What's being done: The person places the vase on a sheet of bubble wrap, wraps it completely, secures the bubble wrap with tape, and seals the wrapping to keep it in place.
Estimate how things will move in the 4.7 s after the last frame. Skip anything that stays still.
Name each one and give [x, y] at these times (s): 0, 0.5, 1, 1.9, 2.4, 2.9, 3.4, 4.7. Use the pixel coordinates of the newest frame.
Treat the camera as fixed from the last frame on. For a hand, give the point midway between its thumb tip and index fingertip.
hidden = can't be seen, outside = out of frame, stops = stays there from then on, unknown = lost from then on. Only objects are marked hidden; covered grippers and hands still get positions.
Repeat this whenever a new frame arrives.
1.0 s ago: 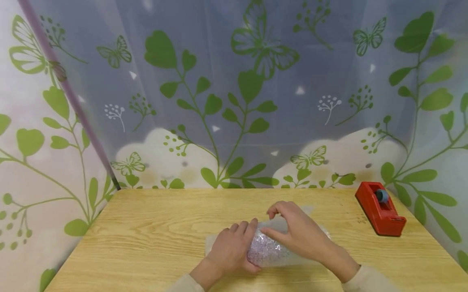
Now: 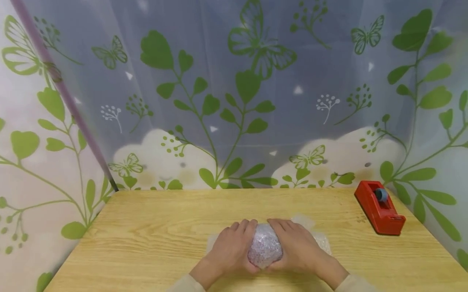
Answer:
vase wrapped in bubble wrap: [267, 245] [265, 245] [269, 245] [271, 250] [271, 251] [256, 246] [254, 242] [254, 229]
left hand: [257, 239] [257, 237] [264, 230] [269, 223] [268, 228] [256, 224] [248, 221] [243, 204]
right hand: [265, 237] [264, 236] [275, 235] [281, 270] [276, 269] [271, 243] [263, 230] [262, 208]

